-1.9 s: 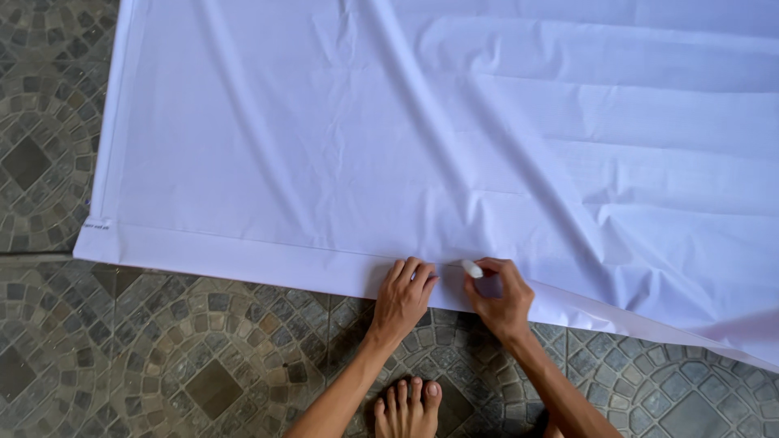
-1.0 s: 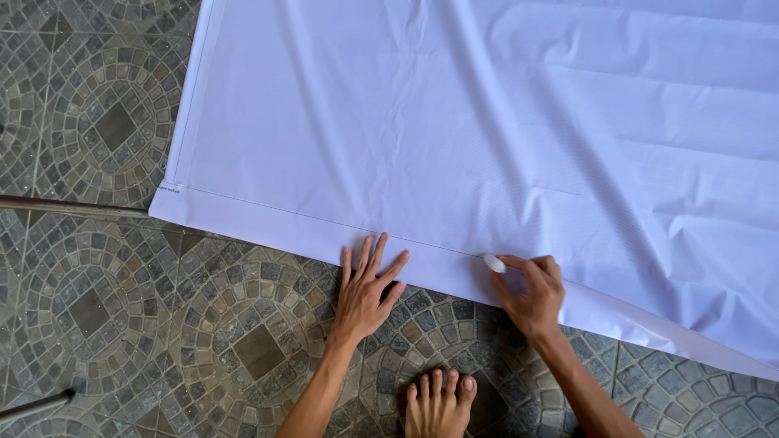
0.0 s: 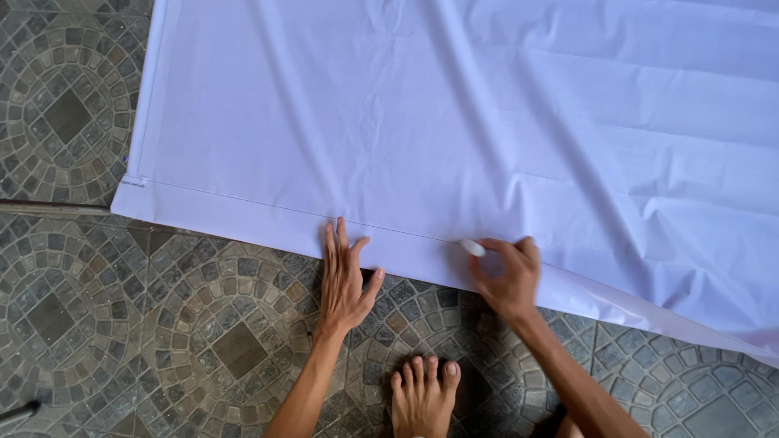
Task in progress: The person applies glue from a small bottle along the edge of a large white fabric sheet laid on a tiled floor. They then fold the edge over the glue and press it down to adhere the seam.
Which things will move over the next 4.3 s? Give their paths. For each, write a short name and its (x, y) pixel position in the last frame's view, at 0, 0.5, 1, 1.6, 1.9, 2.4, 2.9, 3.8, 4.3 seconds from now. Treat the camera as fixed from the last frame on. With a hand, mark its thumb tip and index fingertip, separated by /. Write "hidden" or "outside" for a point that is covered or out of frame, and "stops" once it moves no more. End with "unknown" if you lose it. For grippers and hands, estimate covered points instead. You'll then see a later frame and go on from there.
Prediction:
small white glue bottle: (473, 248) (565, 206) stops
large white sheet with red underside: (450, 140) (450, 140) (450, 140) (595, 117) (611, 122) (654, 124) (674, 143) (730, 156) (741, 172)
left hand: (383, 268)/(368, 237) (505, 282)/(525, 254) (540, 295)/(557, 264) (599, 287)/(612, 277) (610, 284)/(618, 277) (632, 284)/(623, 276) (639, 283)/(631, 275) (642, 280)/(636, 275) (752, 311)/(732, 302)
right hand: (480, 254)/(481, 246) (561, 215)/(576, 203) (569, 245)/(593, 224) (658, 311)/(664, 314) (658, 294)/(665, 291) (652, 292)/(665, 287) (662, 298)/(675, 285) outside outside

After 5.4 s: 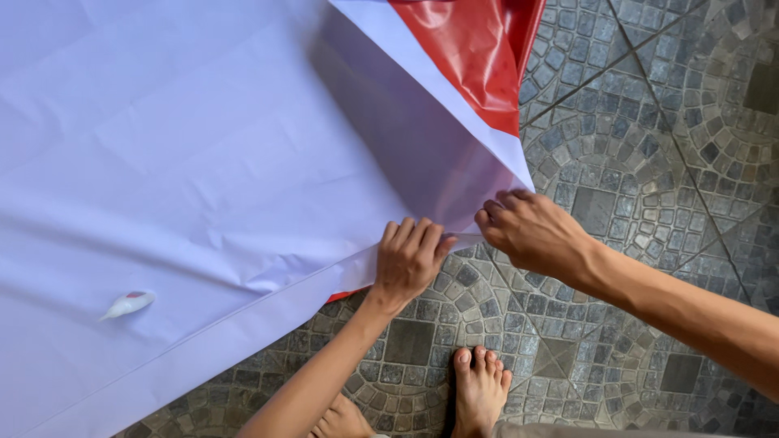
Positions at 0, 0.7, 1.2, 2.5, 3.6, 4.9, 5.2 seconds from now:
large white sheet with red underside: (243, 170) (306, 149) (333, 106) (414, 73) (473, 31) (425, 62) (422, 61)
left hand: (457, 240)/(438, 241) (515, 224)/(484, 222) (530, 151)/(511, 149) (581, 192)/(568, 186) (674, 145)/(650, 146) (641, 123)/(619, 126) (620, 114)/(612, 117)
right hand: (506, 229)/(489, 220) (566, 176)/(562, 167) (560, 149)/(583, 129) (751, 109)/(751, 105) (748, 91)/(737, 107) (652, 104)/(683, 106) (625, 107)/(640, 112)

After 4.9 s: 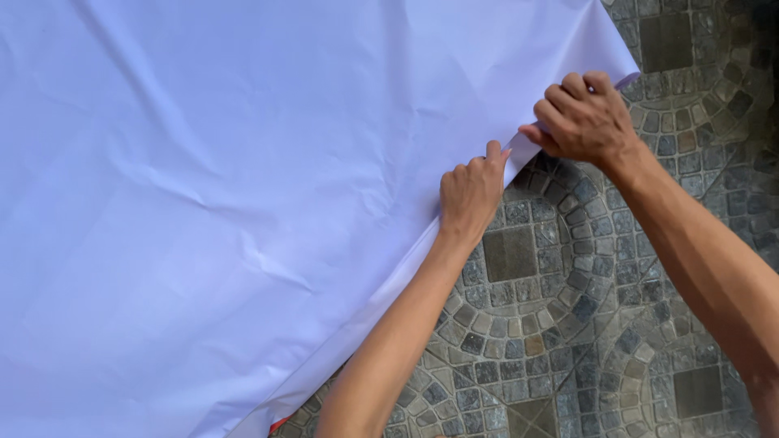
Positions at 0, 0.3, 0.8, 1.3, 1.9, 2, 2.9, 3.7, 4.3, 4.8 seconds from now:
large white sheet with red underside: (256, 183) (252, 183) (244, 182) (230, 220) (135, 349) (109, 378) outside outside outside outside
left hand: (510, 154)/(492, 163) (486, 151)/(481, 155) (487, 160)/(474, 170) (483, 179)/(464, 179) (310, 373)/(288, 343) (289, 393)/(268, 362) outside outside outside outside/(211, 432)
right hand: (518, 128)/(556, 115) (491, 139)/(512, 137) (523, 170)/(536, 128) (494, 173)/(507, 156) (383, 263)/(388, 249) (350, 300)/(359, 287) (325, 377)/(309, 373) (294, 426)/(292, 423) (291, 369)/(285, 347) (297, 381)/(280, 345)

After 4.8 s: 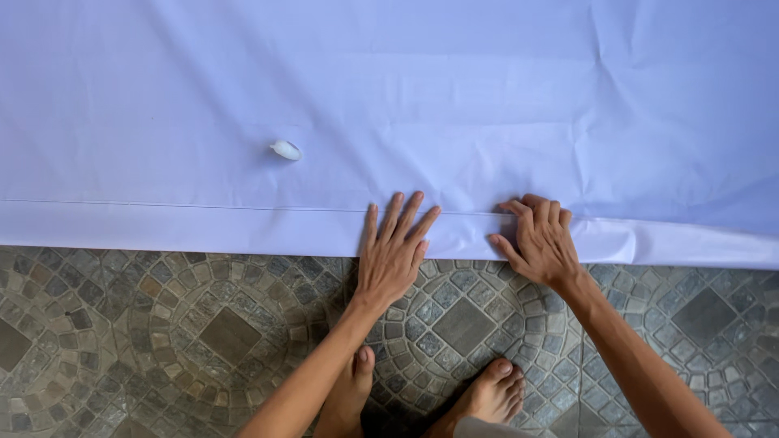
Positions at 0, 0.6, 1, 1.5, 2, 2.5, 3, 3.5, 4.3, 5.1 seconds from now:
large white sheet with red underside: (396, 134) (325, 134) stops
left hand: (425, 241)/(440, 207) (469, 239)/(480, 203) (485, 240)/(502, 202) (513, 246)/(525, 210) (543, 255)/(566, 223) (325, 227)/(311, 192) (307, 246)/(270, 202) (464, 263)/(473, 221) (340, 235)/(338, 197) (298, 234)/(293, 206)
right hand: (493, 239)/(508, 204) (474, 247)/(480, 207) (534, 248)/(546, 208) (625, 248)/(651, 213) (588, 253)/(623, 215) (573, 246)/(585, 207) (585, 248)/(612, 209) (589, 248)/(616, 210) (533, 246)/(556, 205) (545, 252)/(573, 209)

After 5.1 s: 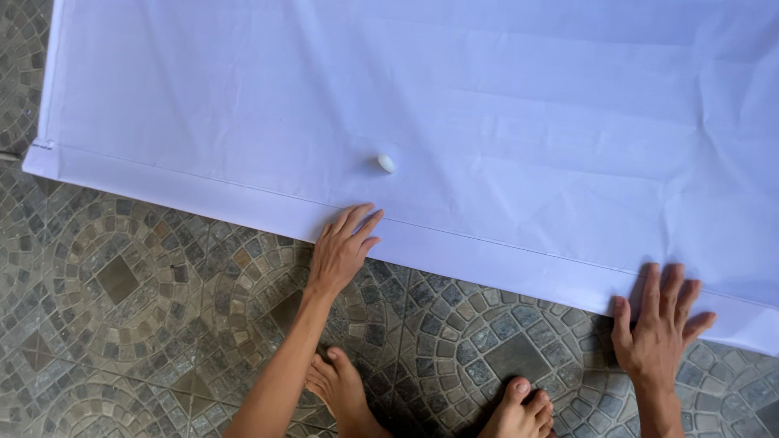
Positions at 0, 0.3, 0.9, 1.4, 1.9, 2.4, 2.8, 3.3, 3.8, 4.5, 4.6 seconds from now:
small white glue bottle: (386, 163) (386, 163) (386, 163) (386, 163) (423, 137) (405, 209) (393, 209) (385, 210) (406, 218) (452, 227) (460, 229)
large white sheet with red underside: (438, 140) (438, 140) (438, 140) (360, 137) (354, 140) (362, 143) (365, 144) (365, 145) (371, 149) (394, 154) (399, 155)
left hand: (378, 238)/(381, 213) (375, 237)/(375, 212) (364, 225)/(373, 213) (367, 224)/(371, 216) (365, 224)/(371, 215) (365, 222)/(372, 215) (364, 221)/(371, 216) (365, 220)/(362, 219) stops
right hand: (621, 303)/(657, 266) (518, 272)/(541, 231) (379, 193)/(391, 152) (395, 183)/(395, 153) (412, 144)/(418, 145) (407, 216)/(402, 200) (400, 214)/(392, 200) (387, 215)/(381, 206) (411, 222)/(406, 215) (455, 234)/(450, 225) (462, 236)/(457, 227)

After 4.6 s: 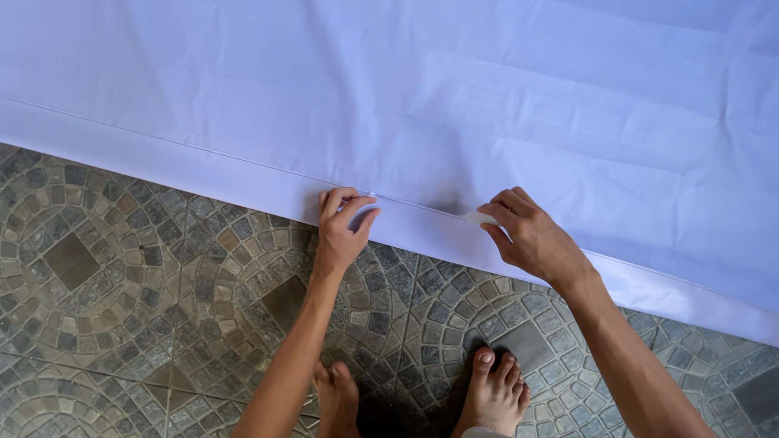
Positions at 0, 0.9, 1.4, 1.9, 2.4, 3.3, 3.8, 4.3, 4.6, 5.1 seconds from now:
small white glue bottle: (482, 218) (556, 235) (599, 247) (638, 258) (668, 269) (689, 183) (696, 184) stops
large white sheet with red underside: (432, 134) (456, 135) (466, 139) (484, 144) (488, 143) (478, 142) stops
left hand: (380, 205)/(374, 202) (382, 205)/(379, 202) (383, 208)/(380, 202) (384, 207)/(381, 202) (384, 208)/(381, 202) (408, 235)/(384, 201) (411, 236)/(380, 201) (421, 238)/(404, 202) (440, 252)/(440, 215) (438, 244)/(440, 207)
right hand: (484, 225)/(479, 216) (555, 242)/(551, 231) (600, 253)/(593, 241) (637, 264)/(632, 250) (668, 274)/(664, 259) (675, 185)/(705, 185) (571, 254)/(605, 238) (424, 275)/(431, 227) (433, 277)/(436, 229) (441, 281)/(445, 232)

